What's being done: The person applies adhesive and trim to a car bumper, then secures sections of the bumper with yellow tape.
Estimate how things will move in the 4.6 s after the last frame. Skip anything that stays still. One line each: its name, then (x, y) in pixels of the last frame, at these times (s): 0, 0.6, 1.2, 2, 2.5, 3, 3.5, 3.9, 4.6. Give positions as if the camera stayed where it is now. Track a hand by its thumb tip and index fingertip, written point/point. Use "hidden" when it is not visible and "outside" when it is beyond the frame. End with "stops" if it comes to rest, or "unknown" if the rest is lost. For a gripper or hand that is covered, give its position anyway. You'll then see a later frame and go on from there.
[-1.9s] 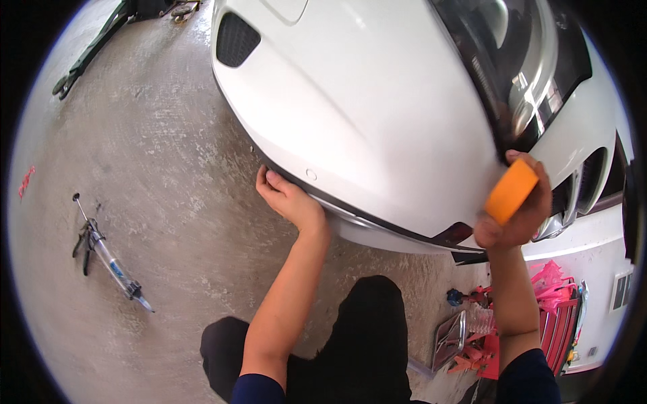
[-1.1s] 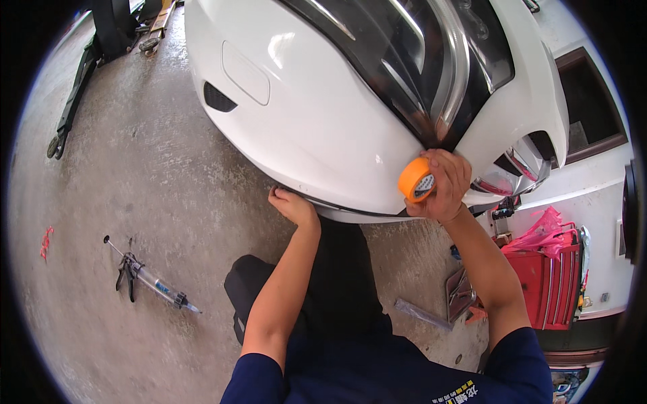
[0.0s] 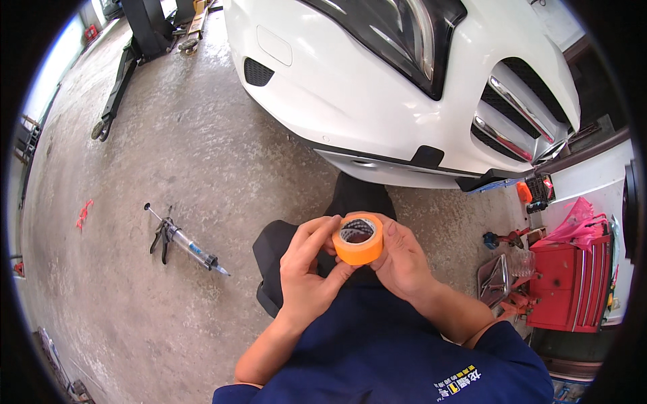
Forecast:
roll of orange-yellow masking tape: (358, 238) (329, 256) (333, 268) (332, 265) (335, 266) (343, 272) (354, 277) (344, 268) (347, 269)
left hand: (362, 265)/(340, 220) (339, 267)/(317, 240) (342, 268)/(325, 266) (332, 259)/(318, 254) (338, 265)/(319, 259) (325, 271)/(327, 261) (333, 274)/(331, 264) (326, 267)/(324, 248) (325, 266)/(324, 256)
right hand: (386, 225)/(350, 220) (347, 253)/(334, 228) (338, 267)/(335, 254) (333, 259)/(334, 250) (335, 258)/(335, 251) (340, 261)/(335, 261) (345, 263)/(340, 272) (341, 256)/(333, 262) (339, 257)/(335, 263)

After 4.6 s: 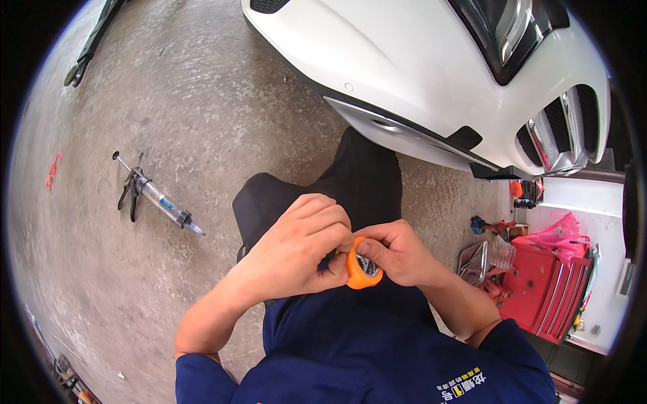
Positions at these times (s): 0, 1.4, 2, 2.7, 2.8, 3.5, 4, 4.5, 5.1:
roll of orange-yellow masking tape: (364, 263) (367, 237) (366, 203) (354, 141) (347, 134) (338, 121) (360, 143) (348, 134) (368, 146)
left hand: (338, 257)/(341, 247) (346, 220)/(346, 216) (335, 183)/(335, 185) (315, 113)/(314, 112) (311, 103)/(311, 103) (298, 79)/(304, 73) (271, 86)/(301, 77) (313, 138)/(319, 122) (311, 109)/(318, 107)
right hand: (355, 245)/(344, 248) (366, 211)/(356, 241) (359, 218)/(372, 207) (344, 157)/(358, 148) (333, 150)/(347, 141) (339, 139)/(336, 127) (355, 159)/(360, 149) (345, 150)/(350, 138) (352, 157)/(368, 152)

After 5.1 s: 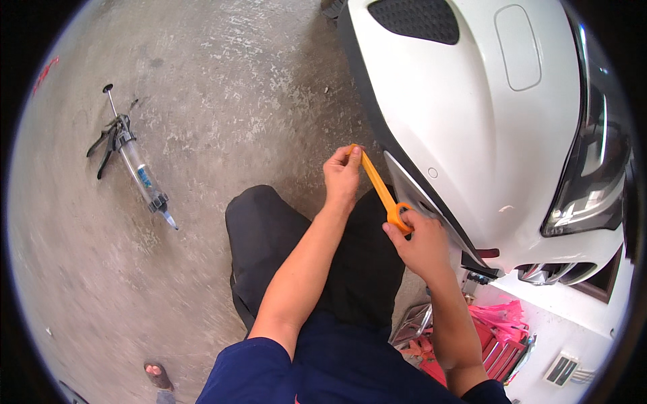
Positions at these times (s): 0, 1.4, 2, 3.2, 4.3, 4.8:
roll of orange-yellow masking tape: (401, 218) (412, 215) (439, 244) (478, 259) (503, 261) (504, 268)
left hand: (356, 147)/(362, 147) (348, 102)/(365, 100) (356, 142)/(365, 132) (456, 224)/(407, 188) (472, 242)/(421, 209) (485, 237)/(495, 212)
right hand: (386, 227)/(400, 225) (398, 228)/(409, 221) (426, 262)/(436, 253) (464, 265)/(477, 266) (492, 257)/(501, 265) (498, 269)/(508, 266)

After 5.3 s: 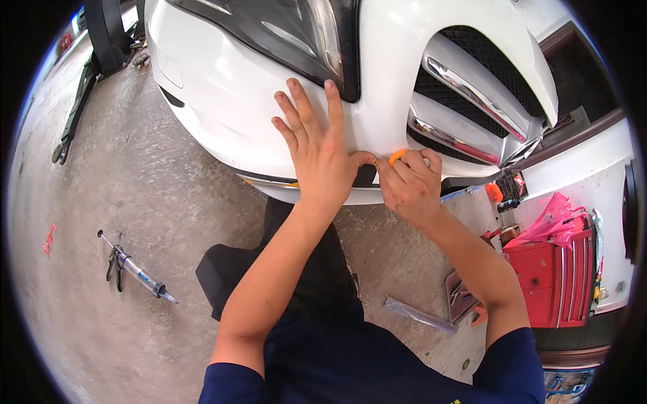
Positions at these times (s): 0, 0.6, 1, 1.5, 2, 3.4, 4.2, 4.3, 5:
roll of orange-yellow masking tape: (400, 159) (408, 254) (370, 256) (308, 206) (294, 203) (334, 208) (382, 212) (384, 209) (418, 197)
left hand: (373, 156)/(328, 84) (391, 239)/(377, 196) (329, 244)/(326, 243) (216, 157)/(216, 158) (203, 118)/(189, 112) (269, 171)/(224, 154) (327, 192)/(302, 166) (336, 189)/(308, 166) (354, 199)/(320, 183)
right hand: (387, 173)/(384, 164) (394, 254)/(398, 246) (359, 266)/(373, 228) (293, 224)/(301, 207) (281, 218)/(292, 206) (319, 220)/(333, 211) (368, 224)/(382, 217) (371, 226)/(384, 219) (403, 211)/(417, 208)

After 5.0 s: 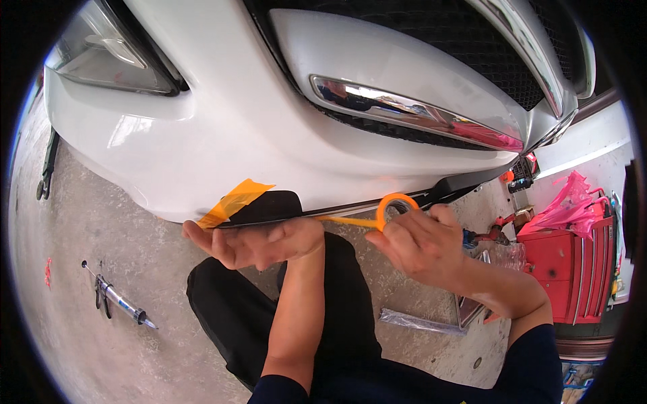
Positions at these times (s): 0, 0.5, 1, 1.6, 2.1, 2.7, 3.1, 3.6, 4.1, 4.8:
roll of orange-yellow masking tape: (397, 213) (413, 208) (410, 204) (438, 180) (449, 258) (335, 282) (305, 286) (278, 239) hidden hidden
left hand: (265, 247)/(215, 225) (309, 245)/(253, 214) (367, 195)/(328, 179) (393, 190)/(345, 159) (423, 167)/(438, 145) (321, 284)/(315, 266) (174, 228)/(170, 227) (143, 122)/(52, 134) (152, 183)/(119, 124) (236, 204)/(167, 156)
right hand: (375, 237)/(394, 233) (388, 215)/(410, 208) (388, 197)/(408, 188) (417, 200)/(424, 191) (434, 273)/(439, 268) (324, 299)/(316, 271) (297, 294)/(303, 253) (272, 256)/(292, 236) (293, 217)/(304, 211) (298, 226)/(299, 226)

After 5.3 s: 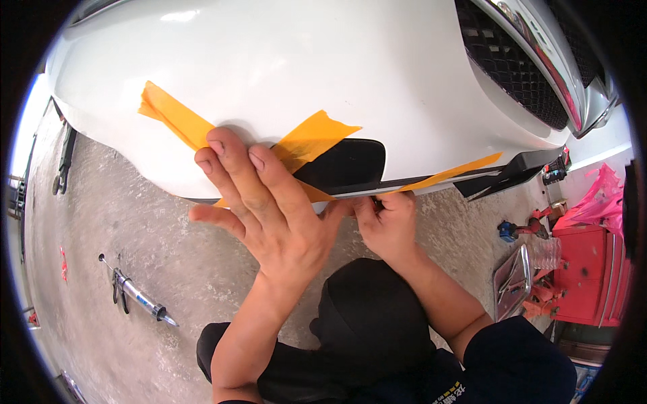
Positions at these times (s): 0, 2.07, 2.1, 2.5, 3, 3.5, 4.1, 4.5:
roll of orange-yellow masking tape: hidden hidden hidden hidden hidden (387, 230) (415, 214) (416, 207)
left hand: (348, 181)/(245, 139) (391, 107)/(383, 17) (395, 115)/(410, 37) (437, 186)/(448, 114) (432, 153)/(441, 109) (415, 148)/(457, 113) (400, 181)/(384, 85) (256, 157)/(165, 86)
right hand: (353, 195)/(353, 188) (416, 191)/(418, 175) (415, 190)/(417, 174) (411, 190)/(416, 176) (401, 196)/(405, 182) (378, 240)/(378, 234) (414, 187)/(404, 193) (435, 160)/(413, 182)

